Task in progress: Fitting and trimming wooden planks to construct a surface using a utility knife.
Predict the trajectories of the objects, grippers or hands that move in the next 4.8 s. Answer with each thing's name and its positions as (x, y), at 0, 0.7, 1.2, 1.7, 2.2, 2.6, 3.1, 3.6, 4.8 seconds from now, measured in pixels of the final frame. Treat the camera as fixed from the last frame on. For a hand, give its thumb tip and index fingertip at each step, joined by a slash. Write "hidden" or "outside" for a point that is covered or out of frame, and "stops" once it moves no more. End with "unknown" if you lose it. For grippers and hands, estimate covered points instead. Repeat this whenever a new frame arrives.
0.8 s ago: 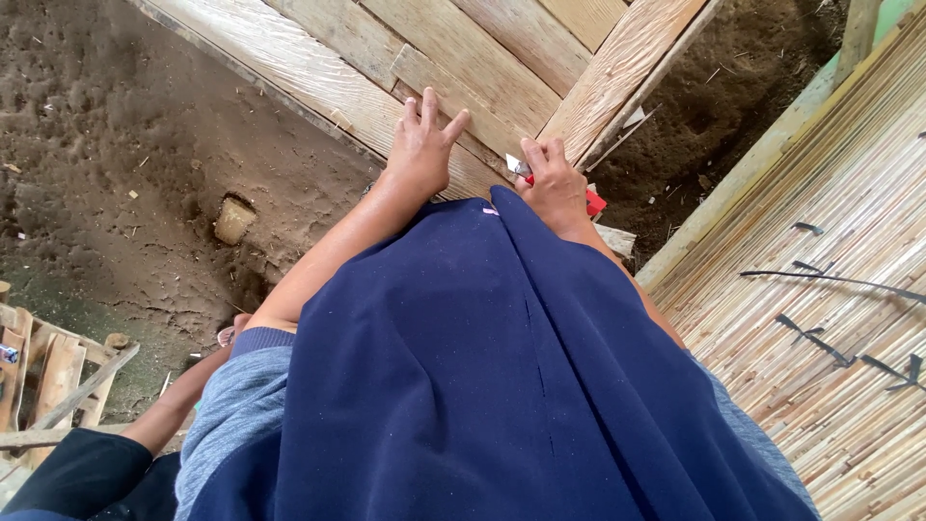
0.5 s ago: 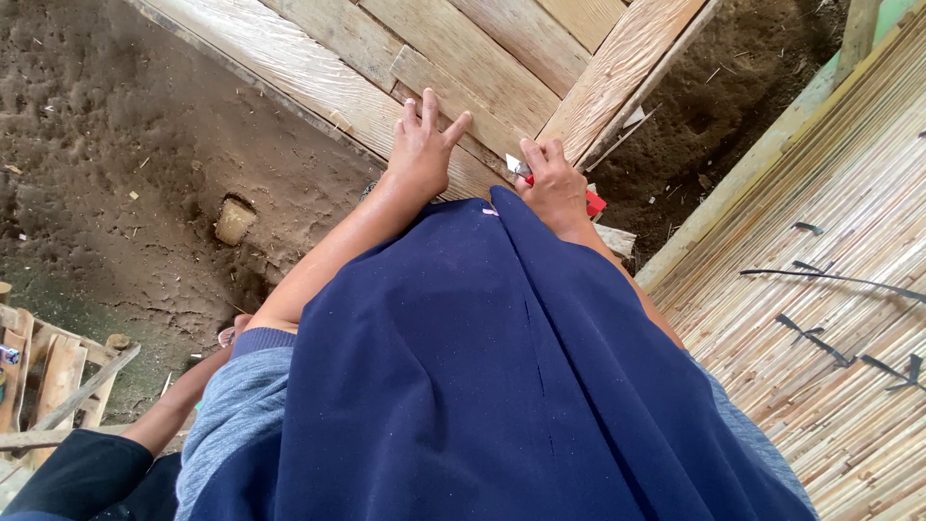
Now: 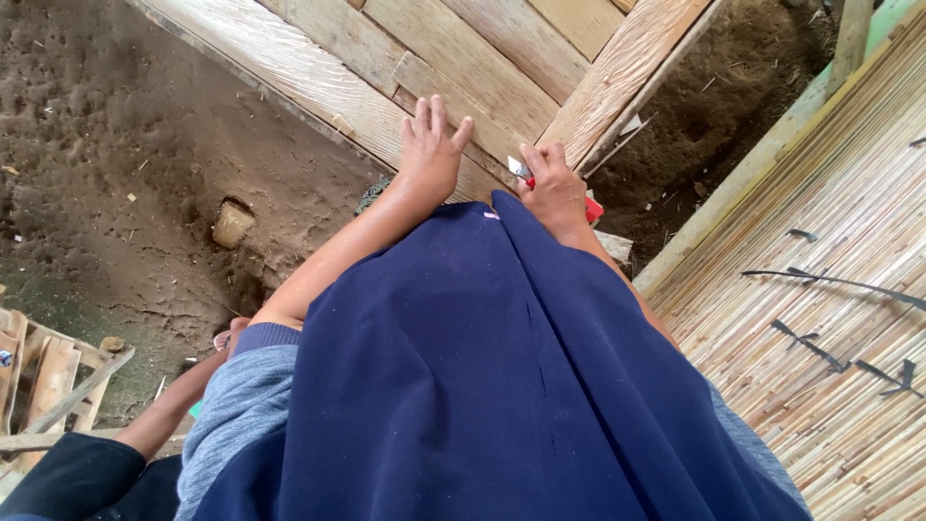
red utility knife: (550, 187) (554, 180) (542, 152) (439, 81) (442, 86) (463, 98) (492, 121) (512, 138) (547, 166)
long thin wooden strip: (476, 120) (477, 122) (475, 123) (453, 123) (451, 120) (455, 118) (459, 117) (462, 119) (471, 122)
left hand: (440, 162)/(466, 123) (449, 170)/(479, 132) (445, 171)/(480, 130) (450, 176)/(470, 141) (435, 180)/(470, 137) (432, 184)/(472, 129) (433, 188)/(478, 126) (441, 161)/(474, 136) (439, 166)/(475, 136)
right hand: (522, 180)/(524, 147) (524, 179)/(531, 151) (523, 139)/(524, 132) (433, 95)/(444, 74) (434, 99)/(446, 79) (459, 117)/(473, 98) (490, 140)/(505, 122) (507, 155)/(526, 148) (541, 183)/(555, 172)

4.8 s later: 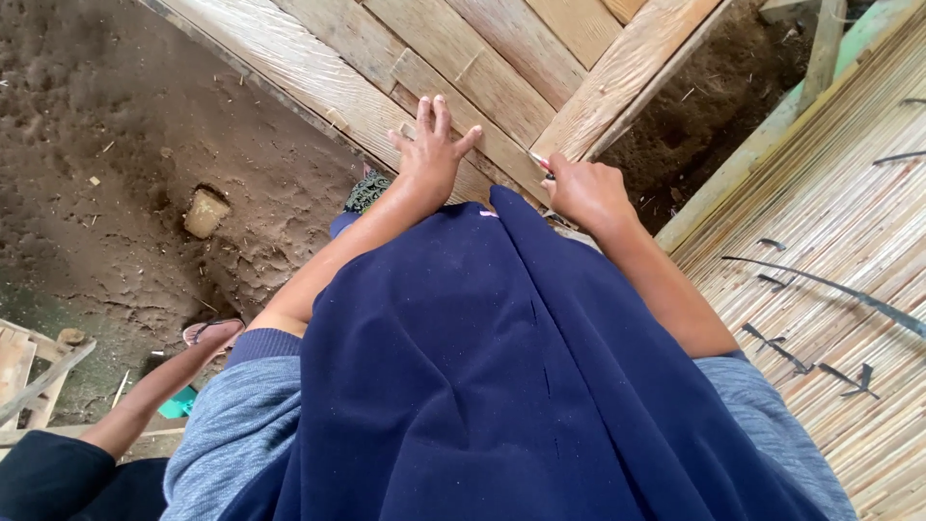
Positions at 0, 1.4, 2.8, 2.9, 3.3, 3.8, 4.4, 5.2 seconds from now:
red utility knife: (548, 169) (515, 140) (533, 157) (529, 156) (583, 124) (533, 152) (563, 156) (581, 124)
long thin wooden strip: (473, 122) (466, 117) (476, 120) (475, 121) (551, 56) (567, 71) stops
short weathered wooden plank: hidden hidden hidden hidden (466, 125) (466, 125) (474, 129) (417, 96)
left hand: (439, 164)/(477, 135) (435, 179)/(477, 125) (438, 153)/(469, 118) (436, 140)/(458, 115) (416, 111)/(428, 87) (418, 113)/(426, 97) (474, 135)/(474, 102) (436, 88)/(432, 96)
right hand: (542, 185)/(555, 175) (513, 159)/(529, 148) (509, 183)/(540, 159) (515, 183)/(539, 156) (555, 143)/(580, 131) (517, 175)/(537, 152) (532, 171)/(543, 162) (550, 106)/(555, 109)

